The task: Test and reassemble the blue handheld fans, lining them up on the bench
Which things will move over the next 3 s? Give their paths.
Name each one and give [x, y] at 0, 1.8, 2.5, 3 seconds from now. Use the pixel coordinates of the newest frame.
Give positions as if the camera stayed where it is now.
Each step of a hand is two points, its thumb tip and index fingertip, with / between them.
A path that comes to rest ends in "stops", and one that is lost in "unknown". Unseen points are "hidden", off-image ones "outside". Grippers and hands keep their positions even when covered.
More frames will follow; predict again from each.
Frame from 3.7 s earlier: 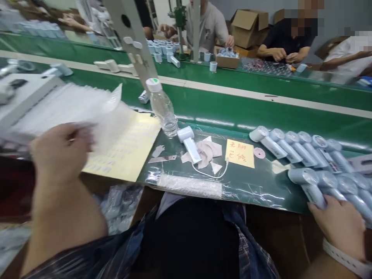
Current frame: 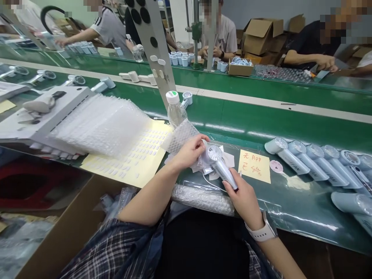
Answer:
light blue handheld fan: [356, 209] [280, 156] [217, 162] [224, 171]
bubble wrap bag: hidden [114, 128] [178, 152] [185, 141]
left hand: [204, 146]/[208, 142] [109, 140]/[102, 142] [201, 147]/[204, 141] [212, 165]/[226, 159]
right hand: [225, 179]/[225, 169] [275, 169]/[282, 169] [221, 178]/[221, 166] [224, 186]/[227, 175]

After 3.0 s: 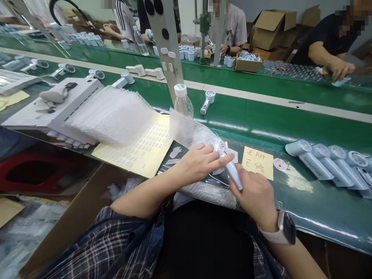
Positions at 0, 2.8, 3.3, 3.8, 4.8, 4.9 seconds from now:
blue fan with exposed circuit board: [208, 101] hidden [233, 146] [237, 154] stops
left hand: [217, 158]/[231, 152] [234, 172]/[238, 164] [234, 152]/[231, 137] [235, 160]/[238, 145] [237, 163]/[240, 145] [237, 163]/[240, 145]

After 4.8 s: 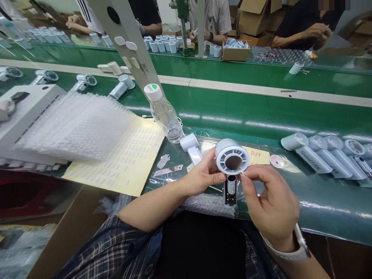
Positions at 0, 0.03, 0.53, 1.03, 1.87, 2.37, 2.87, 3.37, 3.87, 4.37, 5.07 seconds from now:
blue fan with exposed circuit board: [232, 168] [232, 169] [230, 177] [234, 169] [221, 165] [187, 161] [196, 164] [209, 160] [217, 168] stops
white charging cable: hidden hidden [262, 180] [258, 171] [222, 197] [222, 197] [222, 197] hidden hidden hidden hidden
left hand: [230, 179]/[232, 152] [230, 179]/[233, 152] [228, 186]/[239, 154] [230, 182]/[227, 142] [220, 172]/[236, 166] [168, 139]/[212, 143] [173, 145]/[203, 172] [205, 159]/[212, 143] [215, 176]/[208, 131] [218, 180]/[208, 133] [220, 181]/[217, 135]
right hand: [245, 176]/[243, 180] [247, 177]/[246, 182] [267, 185]/[266, 185] [259, 170]/[260, 171] [249, 174]/[269, 158] [242, 186]/[253, 165] [240, 187]/[248, 167] [215, 193]/[224, 163] [208, 202]/[218, 168] [209, 197]/[214, 171] [209, 195]/[213, 168]

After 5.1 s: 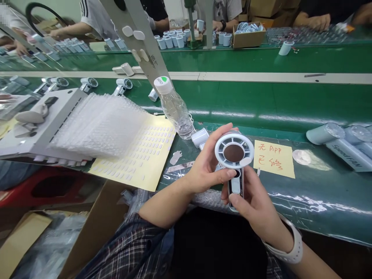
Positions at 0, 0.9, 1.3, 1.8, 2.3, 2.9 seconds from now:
blue fan with exposed circuit board: [234, 166] [274, 142] [274, 142] [277, 144] [273, 146] [248, 178]
left hand: [239, 178]/[233, 127] [242, 161]/[240, 137] [241, 163]/[241, 140] [241, 165]/[243, 143] [243, 166]/[244, 144] [240, 198]/[237, 149]
right hand: [226, 193]/[227, 164] [262, 155]/[268, 144] [263, 157]/[268, 145] [266, 158]/[266, 149] [263, 162]/[263, 151] [240, 210]/[233, 178]

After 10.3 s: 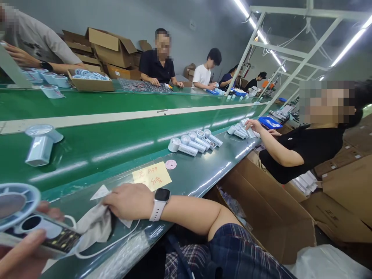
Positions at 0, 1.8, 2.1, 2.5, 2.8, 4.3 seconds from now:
blue fan with exposed circuit board: hidden hidden outside outside outside [17, 251]
blue fan with white center cap: hidden hidden outside outside outside [95, 196]
white charging cable: [108, 246] [106, 248] [123, 243] outside outside hidden
pale wiping cloth: [96, 225] hidden outside stops
right hand: [101, 210]/[98, 211] [117, 214]/[133, 198] [133, 205]/[126, 198] outside/[77, 277] outside [89, 225]/[83, 209]

